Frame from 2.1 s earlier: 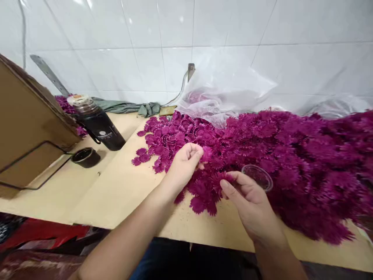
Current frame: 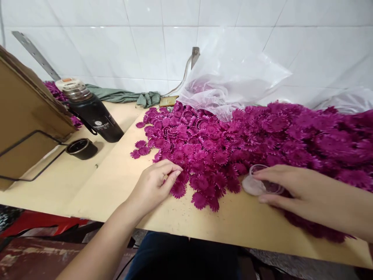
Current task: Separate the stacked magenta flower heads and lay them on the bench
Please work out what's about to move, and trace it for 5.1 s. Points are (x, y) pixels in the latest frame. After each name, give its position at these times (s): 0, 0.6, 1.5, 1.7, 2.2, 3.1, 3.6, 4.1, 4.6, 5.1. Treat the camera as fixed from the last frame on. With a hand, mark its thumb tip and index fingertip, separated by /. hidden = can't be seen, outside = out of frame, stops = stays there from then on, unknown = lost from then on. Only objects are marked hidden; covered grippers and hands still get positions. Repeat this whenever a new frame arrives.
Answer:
left hand: (178, 172)/(182, 175) (176, 176)/(180, 176) (249, 191)/(264, 194) (251, 193)/(265, 195) (247, 170)/(242, 173) (165, 181)/(170, 182) (185, 194)/(186, 196) (169, 178)/(176, 175) (167, 177)/(173, 179) (164, 174)/(169, 171)
right hand: (260, 187)/(264, 190) (255, 177)/(252, 168) (286, 178)/(288, 170) (289, 184)/(286, 175) unknown

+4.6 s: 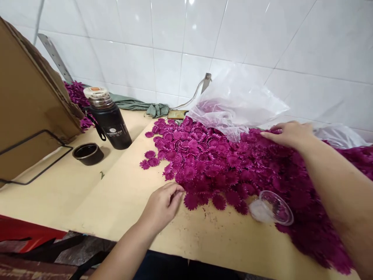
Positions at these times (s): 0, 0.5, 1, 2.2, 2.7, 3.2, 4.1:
small magenta flower head: hidden hidden hidden (203, 213) (181, 239) (181, 236) (181, 212)
left hand: (180, 192)/(185, 195) (177, 188)/(182, 185) (180, 190)/(184, 183) (184, 194)/(183, 179) (194, 199)/(200, 199) (192, 232)/(194, 213) (201, 177)/(195, 178)
right hand: (257, 128)/(270, 135) (191, 173)/(191, 170) (200, 191)/(210, 170) (203, 201)/(207, 186) (198, 197)/(190, 189) (201, 173)/(198, 177) (212, 163)/(209, 166)

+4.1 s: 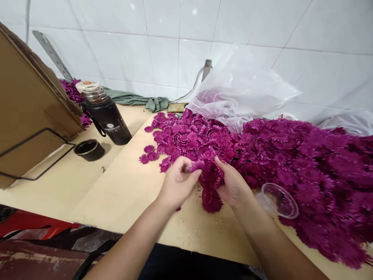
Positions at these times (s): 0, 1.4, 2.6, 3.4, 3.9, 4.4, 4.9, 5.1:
stack of magenta flower heads: (198, 166) (194, 175) (208, 162) (213, 166) (205, 162) (203, 171) (214, 166) (213, 164)
left hand: (198, 170)/(192, 171) (194, 171)/(192, 178) (207, 165)/(213, 155) (216, 175)/(222, 159) (205, 161)/(206, 163) (209, 159)/(203, 171) (215, 168)/(211, 173) (213, 163)/(210, 169)

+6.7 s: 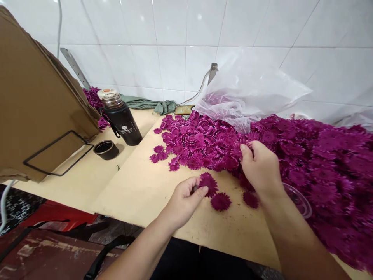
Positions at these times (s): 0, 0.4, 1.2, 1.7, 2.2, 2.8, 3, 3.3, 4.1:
stack of magenta flower heads: (207, 184) (206, 177) (209, 175) (208, 178) (191, 181) (205, 176) (208, 169) (194, 167) (205, 185)
magenta flower head: hidden hidden hidden (217, 178) (222, 158) hidden hidden hidden hidden
left hand: (214, 184)/(209, 188) (215, 171)/(210, 177) (213, 177)/(210, 182) (212, 178)/(207, 184) (198, 180)/(195, 184) (220, 175)/(214, 172) (211, 170)/(211, 174) (197, 162)/(200, 167) (213, 173)/(218, 181)
right hand: (237, 148)/(235, 156) (213, 173)/(208, 168) (210, 175)/(210, 176) (213, 170)/(212, 175) (220, 157)/(224, 165) (213, 161)/(222, 177) (211, 167)/(216, 176) (216, 183)/(221, 197) (223, 173)/(219, 161)

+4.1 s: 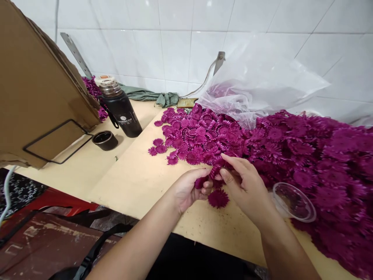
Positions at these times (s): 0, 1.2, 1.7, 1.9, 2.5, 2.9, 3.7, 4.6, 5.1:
stack of magenta flower heads: (203, 181) (195, 163) (207, 172) (209, 175) (213, 176) (202, 175) (200, 176) (208, 179) (207, 179)
left hand: (212, 170)/(216, 178) (205, 162)/(204, 167) (209, 169)/(213, 167) (210, 170)/(211, 174) (220, 168)/(213, 179) (210, 170)/(206, 177) (212, 174)/(207, 178) (216, 180)/(214, 187) (215, 178)/(210, 184)
right hand: (222, 170)/(219, 157) (220, 165)/(231, 182) (217, 174)/(219, 170) (215, 174)/(215, 170) (215, 171)/(213, 173) (242, 158)/(242, 160) (241, 161)/(239, 164) (218, 173)/(213, 171) (243, 163)/(239, 161)

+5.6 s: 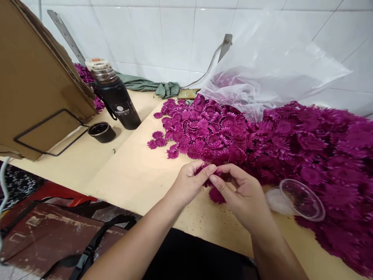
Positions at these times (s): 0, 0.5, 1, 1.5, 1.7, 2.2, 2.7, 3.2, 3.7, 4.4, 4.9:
left hand: (220, 165)/(208, 179) (218, 175)/(218, 175) (220, 172)/(218, 171) (219, 162)/(212, 179) (225, 175)/(223, 174) (213, 173)/(212, 178) (216, 161)/(206, 174) (217, 176)/(215, 180) (220, 166)/(207, 181) (211, 176)/(212, 179) (218, 171)/(213, 176)
right hand: (212, 174)/(211, 174) (239, 155)/(240, 150) (209, 175)/(204, 163) (211, 175)/(207, 167) (219, 166)/(216, 165) (235, 159)/(236, 172) (205, 175)/(203, 167) (232, 157)/(231, 163) (218, 171)/(216, 161) (243, 161)/(245, 160) (215, 172)/(215, 164)

